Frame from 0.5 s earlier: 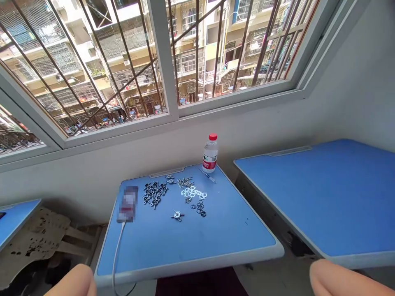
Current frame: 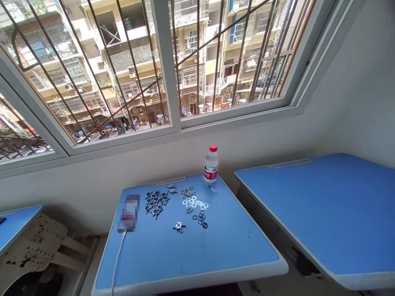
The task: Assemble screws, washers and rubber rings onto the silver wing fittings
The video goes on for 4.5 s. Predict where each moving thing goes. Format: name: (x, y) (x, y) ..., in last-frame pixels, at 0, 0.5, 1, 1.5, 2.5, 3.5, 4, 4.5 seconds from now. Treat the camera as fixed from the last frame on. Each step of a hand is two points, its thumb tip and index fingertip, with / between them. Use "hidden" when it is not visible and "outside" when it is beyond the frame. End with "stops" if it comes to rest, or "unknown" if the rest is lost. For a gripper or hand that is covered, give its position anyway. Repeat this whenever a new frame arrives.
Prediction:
small thin metal screwdriver: hidden (201, 211) (188, 198) (189, 202) (179, 214) (179, 213) hidden hidden

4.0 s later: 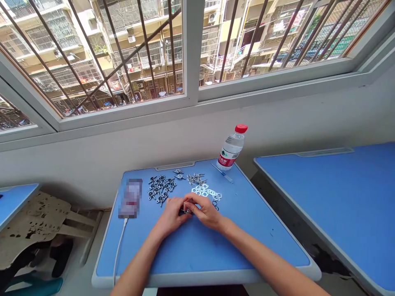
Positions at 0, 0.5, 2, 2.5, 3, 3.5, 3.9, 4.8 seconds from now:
right hand: (186, 203)/(183, 203) (184, 204)/(178, 202) (186, 199)/(183, 203) (188, 202)/(178, 198) (184, 203)/(183, 208) (193, 195)/(193, 199) (190, 200)/(192, 205) (187, 205)/(188, 210)

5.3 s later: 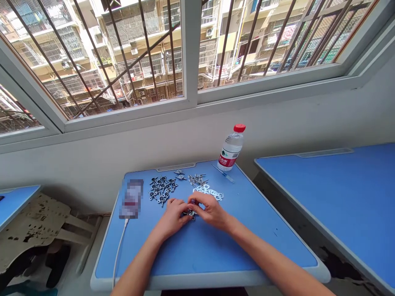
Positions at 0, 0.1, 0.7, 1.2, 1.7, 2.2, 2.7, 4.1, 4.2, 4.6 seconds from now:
right hand: (189, 203)/(190, 208) (188, 204)/(189, 209) (184, 204)/(180, 208) (191, 201)/(183, 198) (190, 201)/(185, 201) (189, 204)/(185, 207) (190, 199)/(187, 199) (193, 200)/(192, 202) stops

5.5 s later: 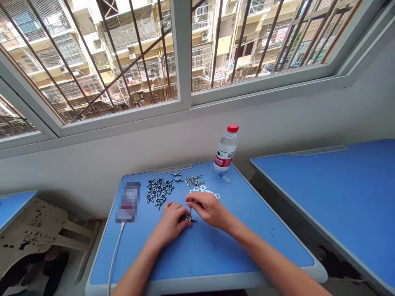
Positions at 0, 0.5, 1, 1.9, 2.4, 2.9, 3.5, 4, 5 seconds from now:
right hand: (189, 200)/(188, 205) (187, 206)/(181, 207) (187, 211)/(177, 214) (189, 211)/(178, 216) (187, 210)/(177, 213) (187, 211)/(177, 212) (191, 203)/(186, 207) (190, 206)/(184, 211) (189, 198)/(190, 202)

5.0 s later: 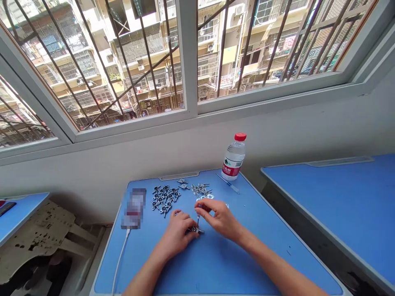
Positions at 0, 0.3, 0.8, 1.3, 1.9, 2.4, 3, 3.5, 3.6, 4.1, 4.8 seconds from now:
silver wing fitting: (195, 230) (189, 219) (193, 228) (195, 233) (195, 234) stops
small thin metal screwdriver: (198, 220) (202, 209) (198, 219) (198, 221) (197, 225) (196, 228) hidden hidden hidden hidden hidden
left hand: (199, 232)/(199, 232) (193, 223)/(193, 221) (197, 234)/(195, 230) (192, 228)/(186, 236) (191, 236)/(197, 233) (194, 239)/(195, 235) (195, 238)/(193, 236) stops
right hand: (196, 207)/(197, 212) (202, 195)/(202, 200) (197, 206)/(195, 209) (196, 209)/(194, 211) (197, 214)/(197, 218) (196, 219)/(195, 225) (193, 225)/(188, 230) (190, 224)/(187, 228) (190, 224)/(188, 229) (191, 222)/(189, 228) (191, 224)/(185, 227)

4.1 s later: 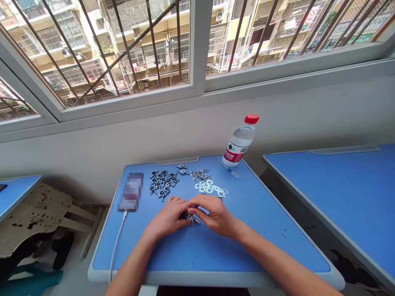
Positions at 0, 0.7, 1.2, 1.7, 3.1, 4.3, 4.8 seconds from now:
right hand: (190, 208)/(188, 212) (191, 209)/(184, 212) (191, 210)/(184, 212) (188, 213)/(179, 212) (194, 203)/(194, 210) (190, 203)/(190, 206) (261, 267)/(236, 266)

